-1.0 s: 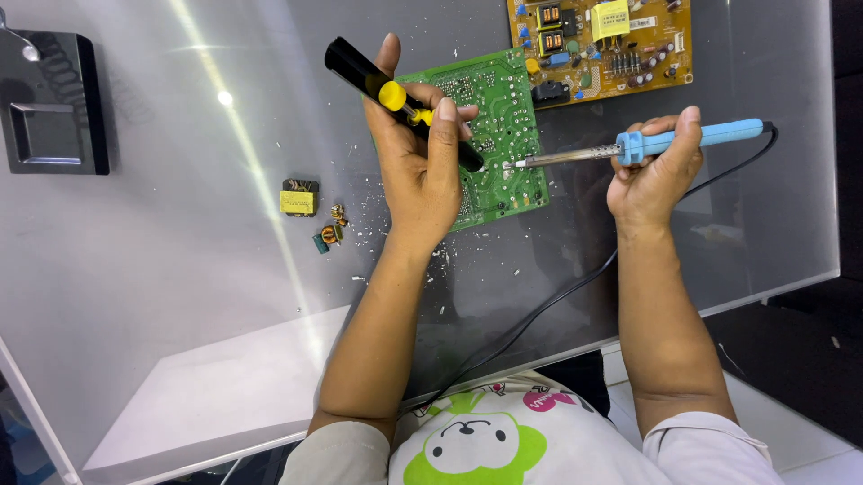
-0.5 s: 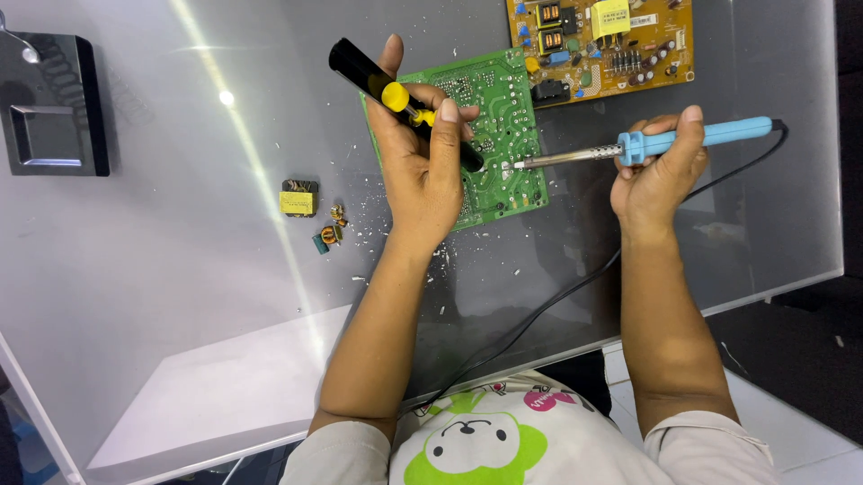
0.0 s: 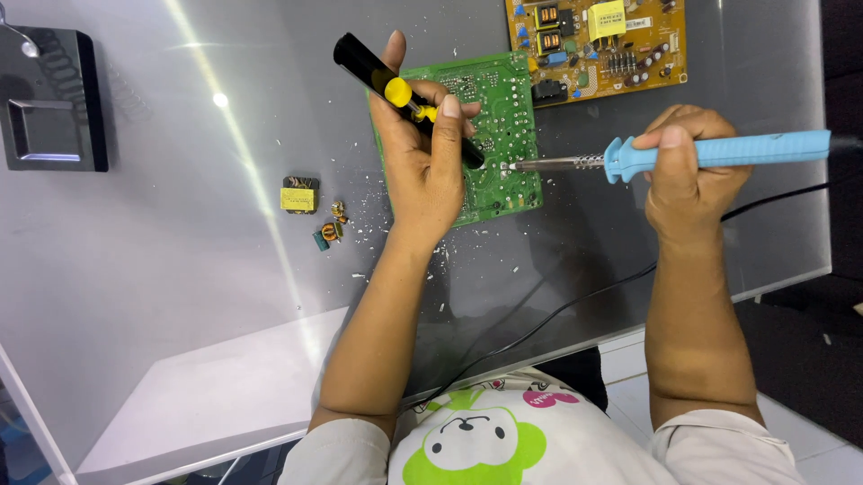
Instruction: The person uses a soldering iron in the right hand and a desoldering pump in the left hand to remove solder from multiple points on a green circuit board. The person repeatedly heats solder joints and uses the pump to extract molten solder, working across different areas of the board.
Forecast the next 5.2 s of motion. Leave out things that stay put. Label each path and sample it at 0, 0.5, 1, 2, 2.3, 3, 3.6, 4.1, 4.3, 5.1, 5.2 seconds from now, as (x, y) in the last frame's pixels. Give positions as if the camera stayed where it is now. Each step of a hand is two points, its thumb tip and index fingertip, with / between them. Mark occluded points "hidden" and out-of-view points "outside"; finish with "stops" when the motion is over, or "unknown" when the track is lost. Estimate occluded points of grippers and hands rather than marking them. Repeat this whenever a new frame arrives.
blue soldering iron: (647, 158) (631, 166) (632, 166) (642, 188) (646, 190) (661, 215) (647, 223) (645, 221) (642, 221) stops
black and yellow desoldering pump: (411, 105) (422, 106) (430, 110) (441, 114) (447, 116) (376, 150) (332, 144) (375, 134) (385, 136) (401, 135) (412, 134)
left hand: (446, 98)/(394, 41) (461, 103)/(406, 43) (467, 107)/(415, 46) (477, 110)/(424, 51) (484, 115)/(432, 52) (299, 190)/(429, 176) (297, 126)/(326, 114) (359, 114)/(387, 108) (380, 114)/(402, 111) (423, 121)/(420, 104) (438, 126)/(430, 101)
right hand: (670, 126)/(647, 145) (644, 136)/(630, 152) (638, 143)/(629, 156) (655, 174)/(641, 179) (664, 176)/(648, 179) (709, 202)/(672, 208) (688, 216)/(659, 214) (688, 213)/(657, 213) (686, 214)/(654, 214) (666, 206)/(650, 214) (662, 208)/(646, 215)

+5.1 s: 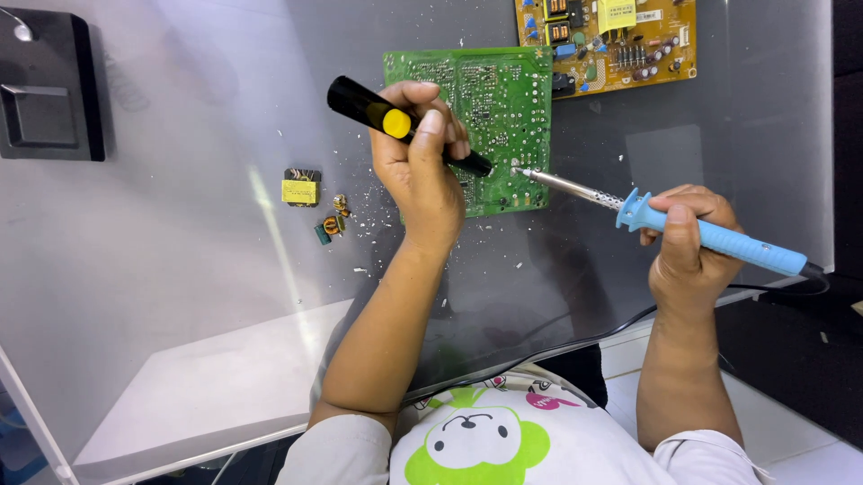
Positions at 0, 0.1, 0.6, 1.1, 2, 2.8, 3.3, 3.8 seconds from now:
blue soldering iron: (650, 218) (646, 219) (609, 218) (599, 207) (602, 177) (608, 182) (601, 187) (598, 190)
black and yellow desoldering pump: (410, 128) (421, 127) (419, 120) (377, 112) (386, 111) (393, 110) (359, 104) (358, 105)
green circuit board: (468, 132) (472, 130) (454, 98) (450, 92) (451, 91) (451, 91) (476, 100) (474, 102)
left hand: (433, 114)/(430, 96) (448, 119)/(441, 93) (453, 114)/(437, 80) (409, 104)/(386, 70) (418, 103)/(392, 66) (424, 104)/(398, 64) (393, 100)/(365, 59) (390, 97)/(363, 57)
right hand: (676, 204)/(659, 211) (672, 206)/(655, 213) (624, 212)/(614, 212) (607, 198)/(602, 198) (595, 169)/(592, 169) (606, 179)/(600, 175) (628, 170)/(603, 179) (634, 174)/(605, 179)

